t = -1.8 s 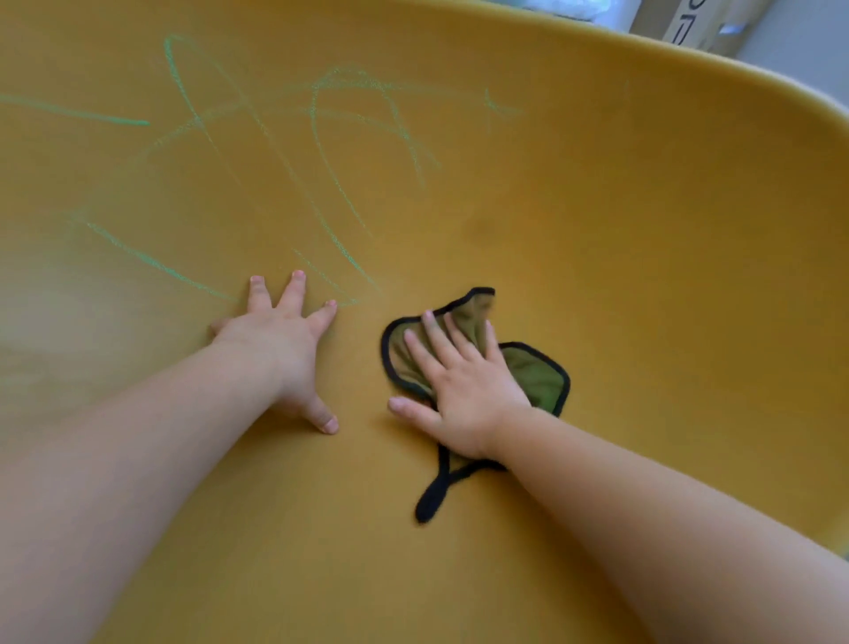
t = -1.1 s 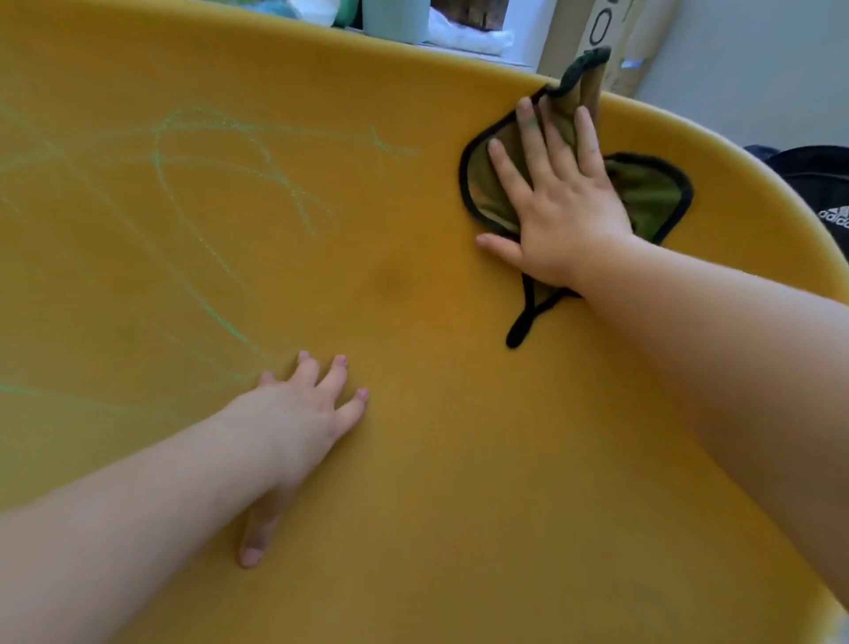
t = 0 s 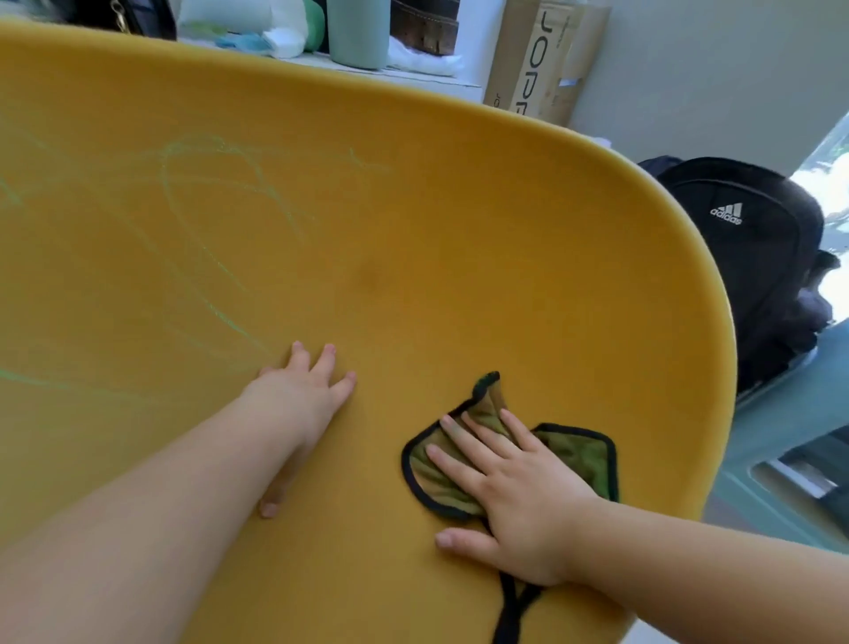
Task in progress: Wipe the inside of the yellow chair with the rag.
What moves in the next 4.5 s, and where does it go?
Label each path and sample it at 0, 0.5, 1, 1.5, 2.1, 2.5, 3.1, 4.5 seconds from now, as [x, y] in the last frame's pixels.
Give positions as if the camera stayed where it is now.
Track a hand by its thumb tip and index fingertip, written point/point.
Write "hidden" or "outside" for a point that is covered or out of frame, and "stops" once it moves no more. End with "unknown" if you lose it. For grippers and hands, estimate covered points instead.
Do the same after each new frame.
olive green rag with black trim: [507, 465] [612, 491] [662, 316] [578, 191] [416, 173] [397, 316] outside outside
left hand: [275, 498]/[354, 362] [468, 541]/[440, 417] [430, 565]/[423, 413] [436, 536]/[436, 410] [401, 475]/[432, 411] [352, 496]/[347, 398] outside unknown
right hand: [433, 533]/[425, 437] [524, 560]/[525, 449] [606, 312]/[663, 233] [491, 174]/[538, 103] [356, 170]/[383, 92] [347, 328]/[376, 265] outside unknown

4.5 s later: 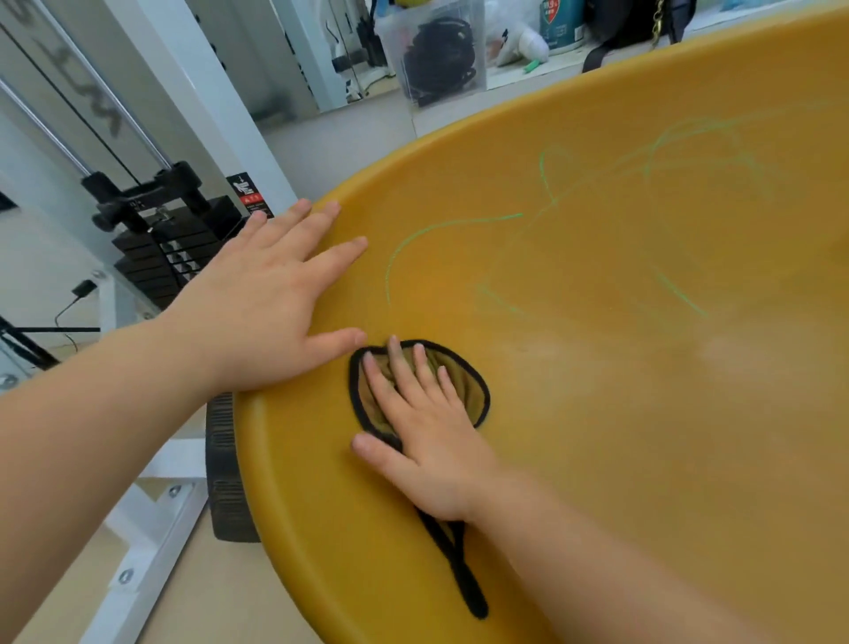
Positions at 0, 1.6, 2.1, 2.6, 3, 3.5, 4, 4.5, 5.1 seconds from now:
olive green rag with black trim: [422, 412] hidden [513, 351] [521, 429] [482, 431] [541, 371] [480, 448] [583, 391] [444, 379]
left hand: [368, 335]/[361, 236] [315, 300]/[321, 211] [368, 339]/[331, 218] [368, 346]/[335, 229] [376, 360]/[351, 246] [412, 289]/[392, 147] [356, 398]/[288, 218] [395, 288]/[383, 151] [406, 270]/[385, 156]

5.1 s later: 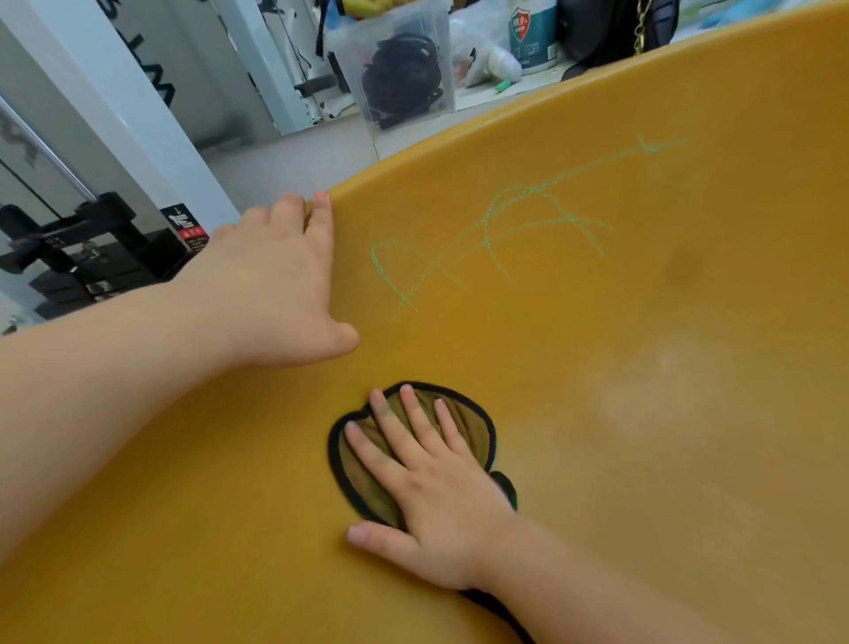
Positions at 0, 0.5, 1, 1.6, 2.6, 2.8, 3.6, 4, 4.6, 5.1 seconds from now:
olive green rag with black trim: [415, 458] [613, 358] [571, 393] [486, 472] [636, 250] [435, 312] [392, 361] [447, 264] [335, 325] [512, 267]
left hand: [359, 331]/[330, 188] [383, 354]/[332, 188] [393, 354]/[339, 189] [394, 358]/[343, 195] [362, 350]/[332, 185] [357, 355]/[331, 187] [291, 363]/[322, 189] [268, 349]/[291, 196] [265, 196]/[298, 217] [300, 244]/[308, 195]
right hand: [347, 535]/[348, 428] [530, 333]/[585, 290] [523, 422]/[515, 352] [451, 526]/[429, 437] [569, 208]/[636, 187] [367, 375]/[383, 283] [346, 431]/[335, 346] [371, 266]/[420, 202] [252, 379]/[277, 279] [449, 234]/[497, 197]

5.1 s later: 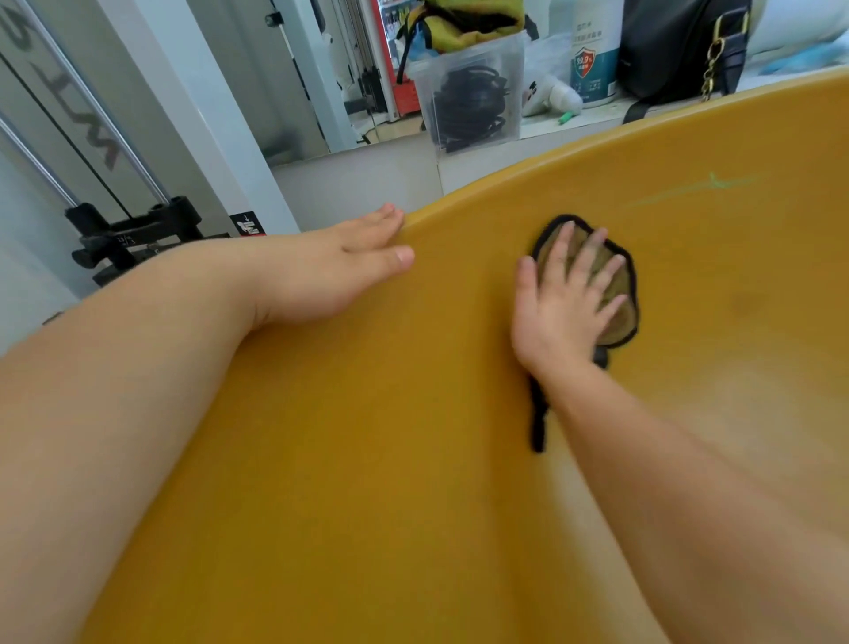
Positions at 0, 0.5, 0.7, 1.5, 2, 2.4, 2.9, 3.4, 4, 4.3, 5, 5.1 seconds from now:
olive green rag with black trim: [584, 289] [492, 373] [572, 300] [795, 330] [613, 297] [746, 168] [824, 255] [572, 411] [837, 431] [587, 567] [590, 576] [528, 605]
left hand: [412, 256]/[407, 211] [418, 233]/[417, 209] [429, 238]/[421, 205] [600, 255]/[564, 140] [596, 208]/[556, 139] [591, 200]/[556, 141] [593, 203]/[556, 142] [592, 207]/[555, 144] [525, 260]/[536, 163] [452, 337]/[449, 231] outside/[339, 618] outside/[307, 611]
right hand: [526, 255]/[569, 223] [461, 425]/[437, 361] [507, 281]/[542, 238] [713, 318]/[748, 270] [581, 360]/[559, 294] [661, 170]/[713, 111] [734, 274]/[756, 214] [521, 460]/[503, 390] [716, 413]/[755, 365] [495, 641]/[499, 517] [514, 627]/[498, 525] outside/[430, 566]

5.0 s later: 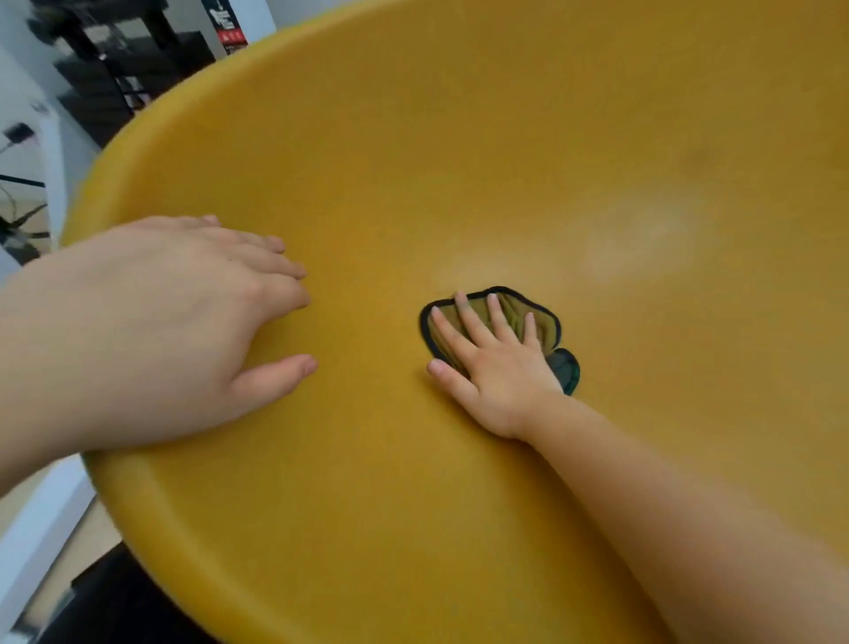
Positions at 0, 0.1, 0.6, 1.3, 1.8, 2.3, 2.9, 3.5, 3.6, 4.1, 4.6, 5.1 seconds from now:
olive green rag with black trim: [496, 339] [444, 345] [563, 286] [462, 257] [397, 262] [354, 340] [513, 457] [812, 277] [759, 289] outside [729, 83] [571, 117]
left hand: [314, 355]/[300, 302] [279, 345]/[277, 302] [230, 217]/[230, 190] [204, 299]/[193, 303] [187, 292]/[165, 314] [229, 311]/[193, 319] [460, 363]/[463, 326] [569, 421]/[589, 299] [566, 423]/[590, 300] [589, 373]/[587, 274] [467, 117]/outside [390, 80]/outside
right hand: [432, 358]/[435, 308] [381, 379]/[377, 322] [500, 282]/[516, 242] [410, 261]/[420, 220] [353, 282]/[352, 232] [298, 377]/[285, 321] [438, 534]/[435, 438] [672, 291]/[717, 231] [633, 307]/[671, 250] outside [720, 121]/[714, 41] [553, 69]/[578, 78]

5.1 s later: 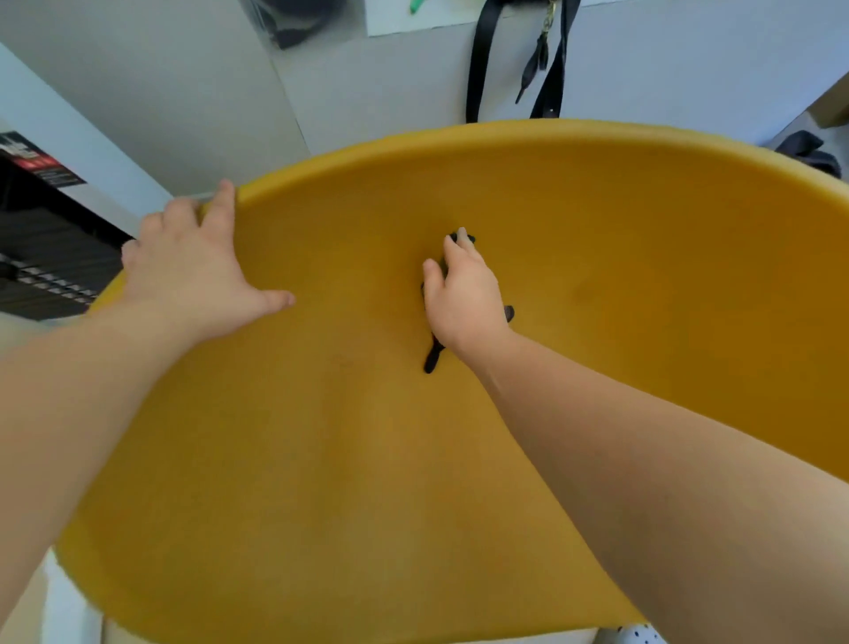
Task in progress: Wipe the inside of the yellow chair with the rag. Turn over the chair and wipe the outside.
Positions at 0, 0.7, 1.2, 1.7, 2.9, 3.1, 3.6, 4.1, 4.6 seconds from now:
olive green rag with black trim: [454, 285] [389, 374] [446, 449] [481, 560] [561, 484] [668, 451] [665, 426] [713, 520] outside
left hand: [295, 296]/[223, 179] [211, 491]/[220, 362] outside/[260, 585] [332, 465]/[400, 372] [392, 631]/[318, 590] [439, 597]/[356, 570] [435, 564]/[368, 514] [632, 616]/[583, 478] outside
right hand: [433, 258]/[451, 235] [395, 273]/[459, 262] [440, 324]/[493, 325] [348, 495]/[435, 431] [511, 606]/[436, 530] [539, 578]/[539, 469] [544, 503]/[583, 479] [770, 608]/[666, 531] outside

